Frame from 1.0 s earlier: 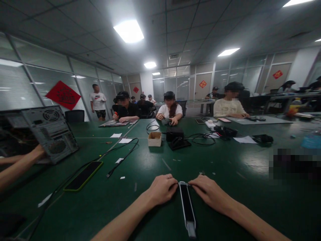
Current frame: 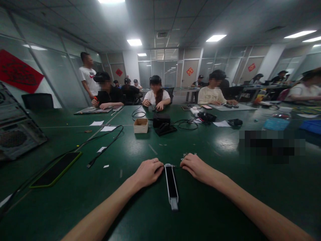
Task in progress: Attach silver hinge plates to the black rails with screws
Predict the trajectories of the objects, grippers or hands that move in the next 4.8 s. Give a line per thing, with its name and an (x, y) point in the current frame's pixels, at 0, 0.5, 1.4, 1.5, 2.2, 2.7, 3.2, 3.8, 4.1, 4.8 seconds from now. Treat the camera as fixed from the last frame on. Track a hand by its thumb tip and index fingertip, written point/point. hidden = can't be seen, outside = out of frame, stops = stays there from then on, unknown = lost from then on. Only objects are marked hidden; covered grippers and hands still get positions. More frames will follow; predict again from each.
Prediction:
right hand: (184, 167)/(181, 169) (185, 169)/(181, 169) (178, 167)/(174, 166) (179, 167)/(175, 166) (178, 167)/(174, 166) (177, 168)/(173, 166) (174, 169)/(170, 166) (195, 154)/(193, 155) (200, 162)/(196, 163) (198, 162)/(192, 161)

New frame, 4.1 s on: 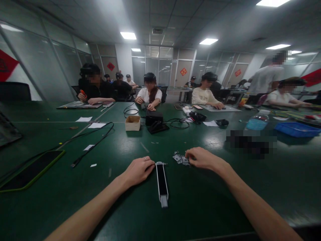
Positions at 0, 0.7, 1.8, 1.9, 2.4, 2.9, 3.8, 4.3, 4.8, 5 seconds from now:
right hand: (191, 160)/(187, 160) (188, 159)/(183, 159) (170, 165)/(166, 165) (169, 166)/(166, 165) (168, 167)/(167, 166) (169, 167)/(171, 168) (166, 167)/(163, 165) (166, 166)/(163, 165) (184, 151)/(181, 149) (191, 157)/(190, 159)

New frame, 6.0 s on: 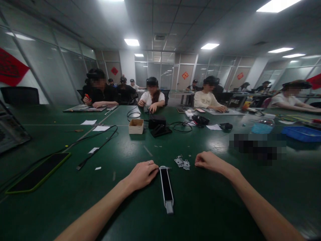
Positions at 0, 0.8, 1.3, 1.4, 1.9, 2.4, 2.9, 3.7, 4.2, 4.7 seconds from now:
right hand: (196, 164)/(196, 166) (176, 166)/(171, 163) (173, 169)/(170, 168) (173, 168)/(170, 167) (171, 169)/(169, 169) (169, 172)/(167, 168) (169, 171)/(167, 169) (190, 156)/(187, 155) (199, 168)/(197, 168) (178, 167)/(178, 167)

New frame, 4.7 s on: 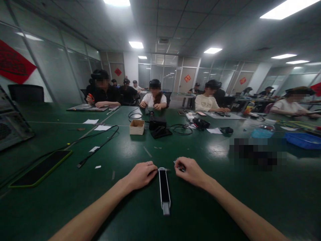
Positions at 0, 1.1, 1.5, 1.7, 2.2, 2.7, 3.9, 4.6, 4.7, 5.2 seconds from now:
right hand: (177, 170)/(176, 169) (170, 173)/(169, 172) (168, 173)/(167, 171) stops

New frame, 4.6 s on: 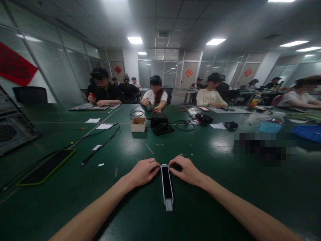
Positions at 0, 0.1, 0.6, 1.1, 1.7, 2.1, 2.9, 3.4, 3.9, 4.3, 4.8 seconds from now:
silver hinge plate: hidden hidden hidden hidden (188, 163) (188, 161) hidden hidden hidden (203, 161) (203, 161)
left hand: (158, 169)/(160, 169) (158, 169)/(160, 169) (158, 169)/(160, 169) (158, 169)/(160, 169) (158, 168)/(160, 168) (158, 168)/(160, 169) (158, 168)/(159, 169) (158, 168)/(161, 163) (156, 163)/(159, 157) (168, 172)/(166, 167) (166, 168)/(167, 167)
right hand: (171, 169)/(169, 167) (170, 169)/(169, 167) (171, 169)/(169, 167) (169, 169)/(168, 167) (193, 154)/(189, 154) (183, 166)/(184, 160) (198, 158)/(197, 157) (191, 162)/(189, 163) (187, 160)/(184, 158) (169, 167)/(170, 167) (168, 168)/(169, 166)

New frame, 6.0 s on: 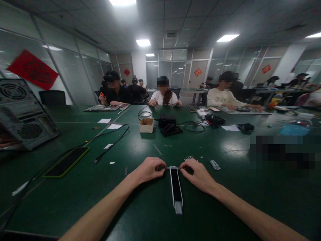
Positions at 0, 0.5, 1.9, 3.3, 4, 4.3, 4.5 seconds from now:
silver hinge plate: hidden hidden (204, 151) hidden hidden hidden (215, 161)
left hand: (163, 171)/(166, 169) (164, 170)/(166, 169) (168, 166)/(170, 151) (158, 162)/(165, 159) (165, 162)/(165, 164) (164, 161)/(166, 162) (170, 167)/(170, 163)
right hand: (181, 170)/(180, 170) (182, 170)/(181, 171) (206, 147)/(207, 150) (201, 167)/(201, 170) (199, 165)/(200, 167) (197, 163)/(197, 165) (187, 164)/(186, 166)

